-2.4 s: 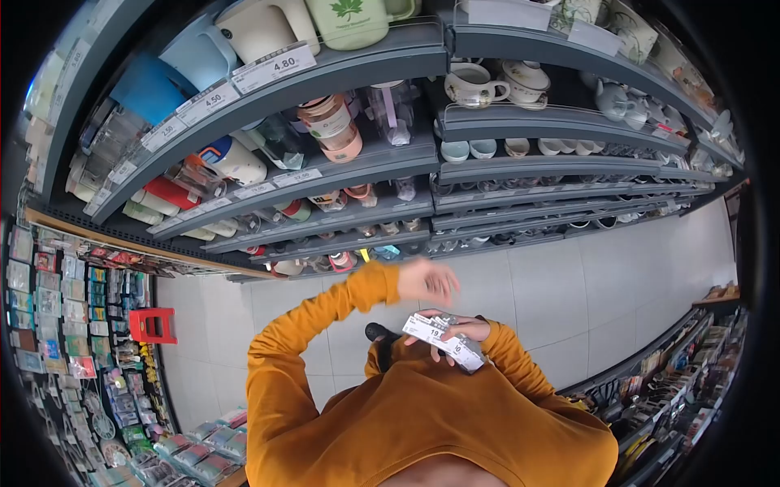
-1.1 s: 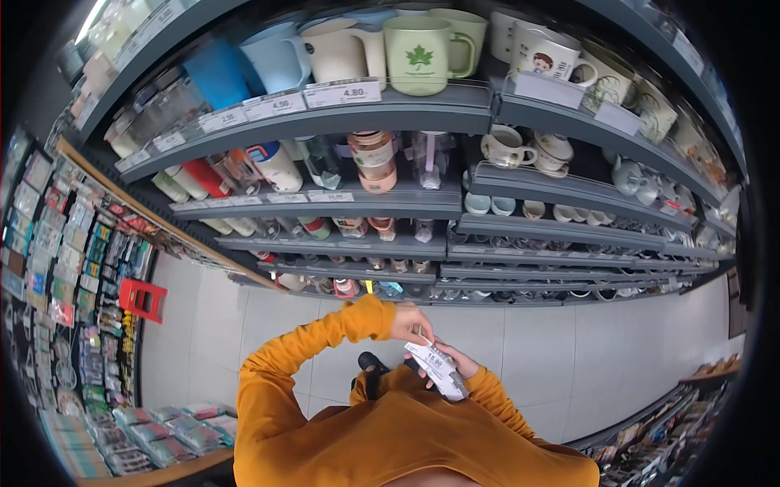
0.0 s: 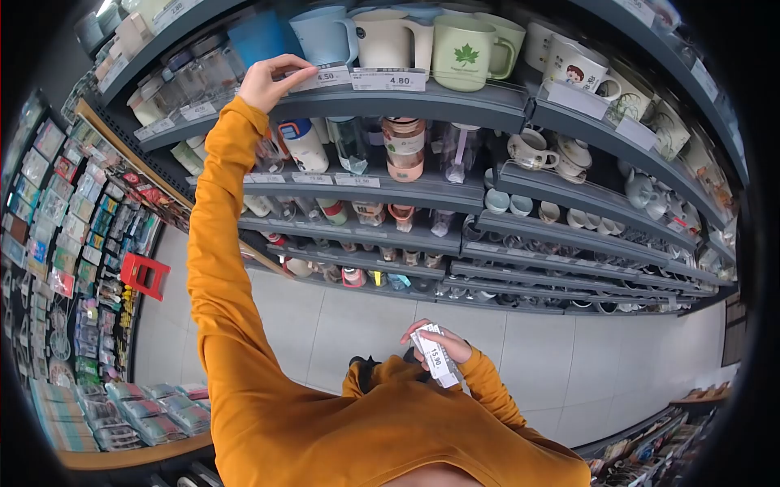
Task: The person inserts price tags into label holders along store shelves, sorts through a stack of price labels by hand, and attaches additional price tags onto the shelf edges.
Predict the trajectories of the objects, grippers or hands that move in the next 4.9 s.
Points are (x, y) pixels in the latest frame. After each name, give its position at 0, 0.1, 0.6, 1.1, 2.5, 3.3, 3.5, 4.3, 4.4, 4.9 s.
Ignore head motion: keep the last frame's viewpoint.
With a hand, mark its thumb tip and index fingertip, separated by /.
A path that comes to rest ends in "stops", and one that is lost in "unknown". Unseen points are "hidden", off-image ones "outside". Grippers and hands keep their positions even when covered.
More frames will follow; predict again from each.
stack of price tags: (436, 357) (433, 355) (412, 351) (393, 340) (399, 351) (302, 320) (293, 332) (297, 328) (307, 328) (335, 320)
15.90 price tag: (434, 356) (430, 354) (410, 348) hidden hidden hidden hidden hidden hidden hidden
4.50 price tag: (319, 78) (313, 62) (394, 309) hidden hidden hidden hidden hidden hidden hidden
4.80 price tag: (389, 80) (389, 80) (389, 80) (389, 80) (380, 342) (276, 311) (263, 317) hidden hidden hidden
white price tag: (312, 179) (312, 179) (312, 179) (312, 179) (312, 179) (300, 161) (277, 291) hidden hidden hidden
left hand: (310, 72)/(311, 69) (298, 62)/(302, 58) (390, 314)/(389, 306) (369, 186)/(376, 172) (372, 303)/(375, 291) (267, 170)/(267, 168) (245, 270)/(248, 267) (345, 232)/(351, 226) (353, 232)/(360, 224) (358, 232)/(361, 228)
right hand: (423, 333)/(410, 332) (420, 333)/(405, 327) (409, 312)/(384, 318) (390, 341)/(381, 294) (386, 337)/(372, 325) (299, 296)/(294, 296) (299, 302)/(285, 300) (296, 307)/(295, 306) (308, 306)/(307, 305) (339, 291)/(336, 290)

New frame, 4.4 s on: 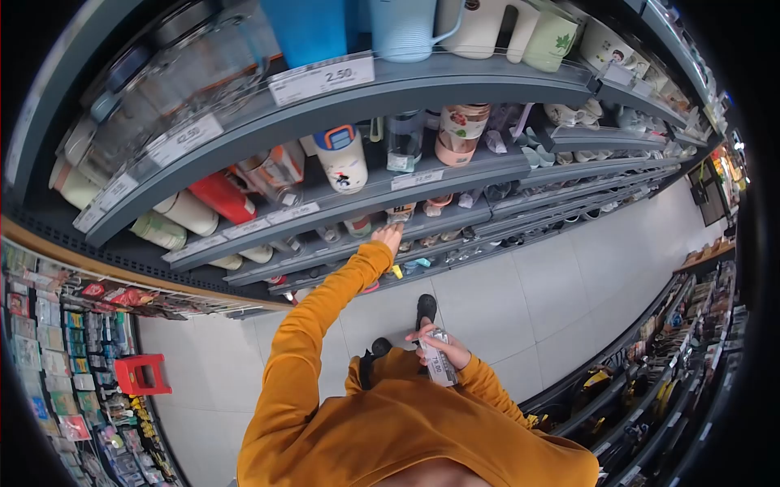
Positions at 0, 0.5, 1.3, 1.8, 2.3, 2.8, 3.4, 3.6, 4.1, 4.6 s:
stack of price tags: (439, 359) (460, 335) (446, 348) (423, 367) (404, 384) (405, 372) (403, 359) (399, 353) (389, 370) (452, 350)
74.50 price tag: hidden hidden hidden (383, 368) (394, 380) (400, 370) (400, 358) (396, 350) hidden hidden
39.50 price tag: hidden hidden hidden hidden hidden hidden (340, 265) (349, 320) (382, 370) (447, 349)
left hand: (396, 237)/(398, 226) (397, 234)/(397, 229) (396, 235)/(393, 232) (374, 367)/(375, 364) (380, 371)/(382, 363) (317, 253)/(315, 246) (320, 268)/(319, 264) (323, 316)/(325, 311) (373, 323)/(380, 309) (410, 180)/(402, 176)
right hand: (426, 337)/(421, 337) (450, 305)/(440, 305) (439, 320)/(427, 320) (400, 330)/(385, 345) (381, 373)/(362, 372) (385, 358)/(371, 344) (390, 331)/(379, 328) (390, 318)/(370, 326) (369, 360)/(351, 352) (440, 334)/(419, 320)

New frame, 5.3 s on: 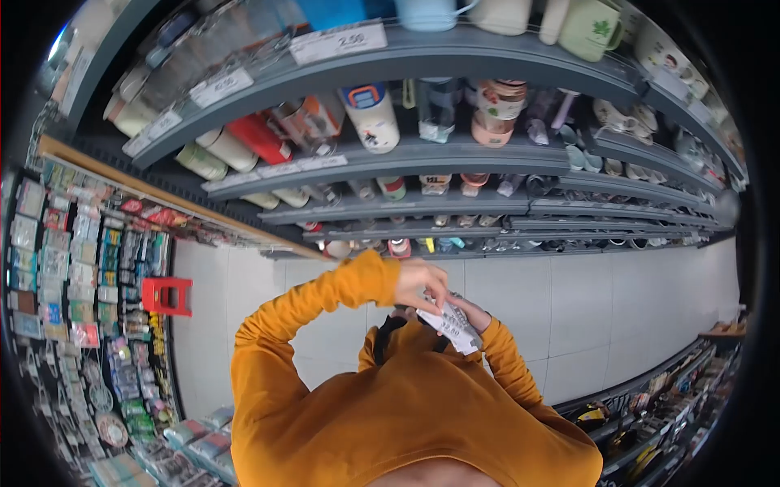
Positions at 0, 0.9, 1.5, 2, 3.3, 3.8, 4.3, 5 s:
stack of price tags: (457, 330) (352, 319) (325, 307) (309, 294) (282, 302) (267, 309) stops
white price tag: (225, 181) (225, 181) (225, 181) (225, 181) (217, 177) (289, 309) hidden hidden
left hand: (433, 315)/(435, 309) (305, 219)/(304, 212) (316, 211)/(315, 209) (261, 286)/(266, 284) (196, 179)/(193, 178) (262, 302)/(263, 292) (141, 152)/(136, 144) (129, 129)/(130, 123)
right hand: (448, 292)/(429, 296) (342, 299)/(339, 297) (328, 279)/(320, 278) (310, 265)/(296, 273) (271, 282)/(265, 280) (256, 302)/(254, 303) (259, 299)/(250, 290) (261, 297)/(254, 294)

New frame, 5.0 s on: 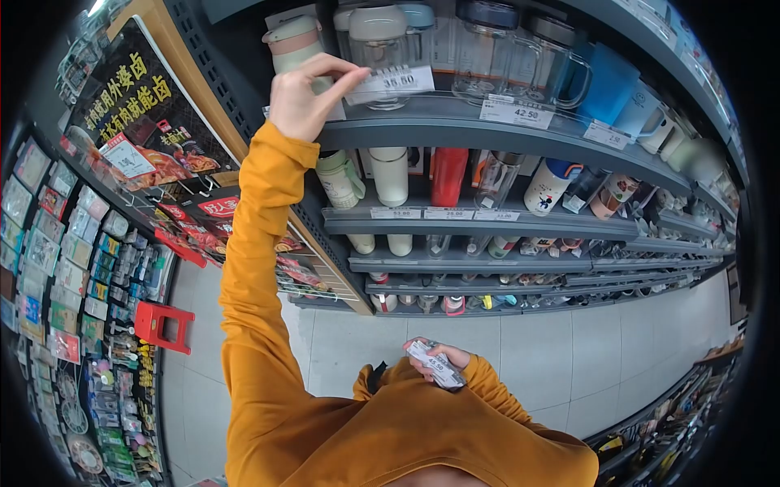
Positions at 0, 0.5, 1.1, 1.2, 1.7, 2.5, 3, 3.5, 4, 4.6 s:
stack of price tags: (436, 365) (442, 371) (439, 372) (440, 372) (450, 377) (454, 389) (481, 393) (534, 408) (551, 388) (517, 395)
35.50 price tag: (390, 83) (428, 361) hidden hidden hidden hidden hidden hidden hidden hidden
white price tag: (448, 213) (448, 213) (448, 213) (448, 213) (456, 211) (438, 364) hidden hidden hidden hidden
67.80 price tag: hidden hidden hidden hidden hidden hidden hidden hidden (547, 317) (510, 397)
left hand: (359, 76)/(355, 70) (430, 351)/(424, 342) (431, 224)/(431, 212) (437, 215)/(435, 200) (439, 210)/(433, 206) (441, 355)/(444, 348) (479, 278)/(481, 263) (498, 261)/(495, 259) (534, 310)/(533, 306) (502, 358)/(506, 352)
right hand: (429, 353)/(406, 351) (439, 342)/(414, 358) (433, 368)/(410, 358) (435, 369)/(413, 353) (444, 373)/(427, 343) (437, 377)/(425, 367) (474, 385)/(464, 365) (530, 398)/(525, 388) (549, 368)/(537, 370) (508, 389)/(489, 385)

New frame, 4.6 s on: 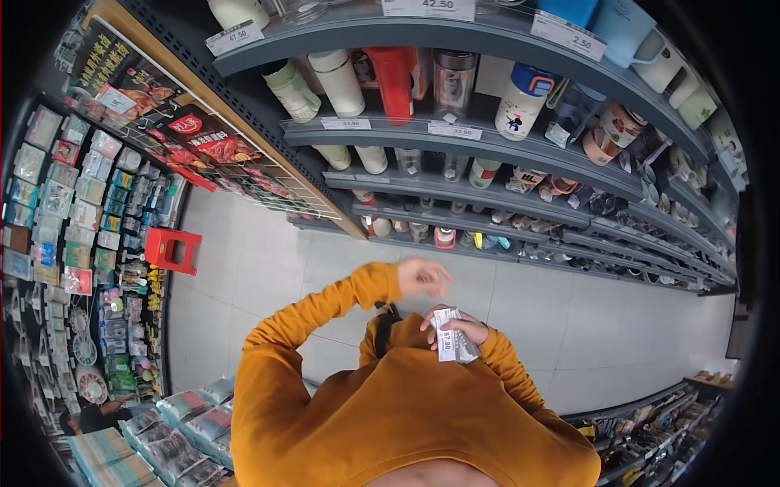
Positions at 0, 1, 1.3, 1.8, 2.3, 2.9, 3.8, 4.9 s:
stack of price tags: (455, 337) (365, 292) (371, 293) (420, 318) (443, 316) (427, 297) (419, 295) (426, 306)
67.80 price tag: (446, 337) (361, 290) (368, 292) hidden hidden hidden hidden hidden
47.50 price tag: (234, 38) (234, 38) (234, 38) (234, 38) (235, 39) (238, 30) (227, 16) (417, 304)
left hand: (440, 289)/(449, 284) (342, 171)/(344, 170) (348, 244)/(355, 243) (408, 268)/(429, 246) (231, 32)/(229, 26) (237, 18)/(237, 17) (212, 8)/(212, 3) (402, 290)/(415, 277)
right hand: (444, 327)/(426, 317) (357, 276)/(351, 260) (368, 262)/(353, 263) (414, 316)/(396, 295) (437, 315)/(417, 293) (418, 295)/(401, 277) (410, 292)/(395, 273) (419, 287)/(394, 287)

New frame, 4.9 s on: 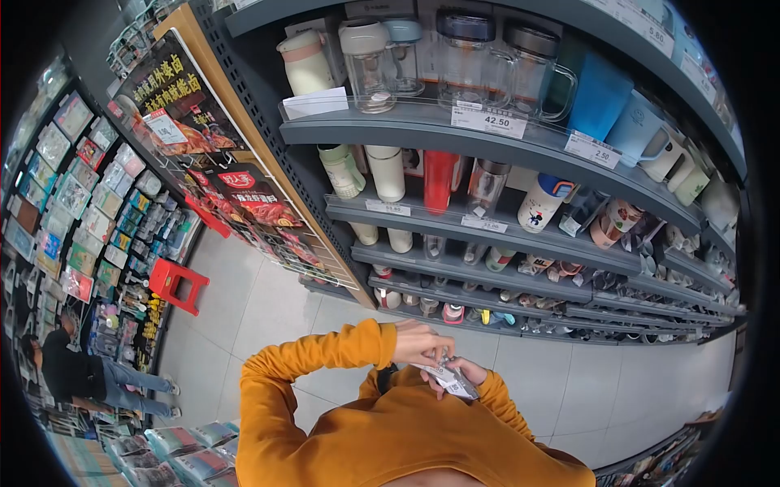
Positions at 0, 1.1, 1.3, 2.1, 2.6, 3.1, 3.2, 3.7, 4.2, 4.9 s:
stack of price tags: (452, 379) (443, 369) (441, 366) (443, 366) (442, 365) (444, 366) (442, 366) (451, 366) (473, 372) (498, 386)
47.50 price tag: (444, 376) (430, 357) (427, 355) (430, 355) (428, 354) (429, 355) (427, 355) (438, 355) (460, 358) hidden
blank white label: (316, 103) (316, 106) (314, 108) (305, 84) (317, 99) (315, 109) (314, 110) (307, 109) stops
42.50 price tag: (489, 121) (489, 121) (489, 121) (489, 121) (489, 121) (489, 121) (489, 121) (489, 121) (489, 121) (508, 336)
left hand: (435, 365)/(446, 354) (322, 92)/(313, 90) (315, 99)/(310, 94) (301, 80)/(316, 72) (316, 89)/(330, 84) (310, 98)/(309, 98) (306, 97)/(305, 97) (414, 103)/(419, 88) (465, 108)/(460, 99) (503, 315)/(509, 309)
right hand: (448, 362)/(424, 361) (440, 366)/(425, 371) (438, 365)/(423, 367) (439, 365)/(424, 363) (438, 365)/(422, 359) (438, 365)/(422, 358) (438, 365)/(422, 358) (450, 369)/(433, 335) (469, 370)/(456, 338) (490, 371)/(476, 350)

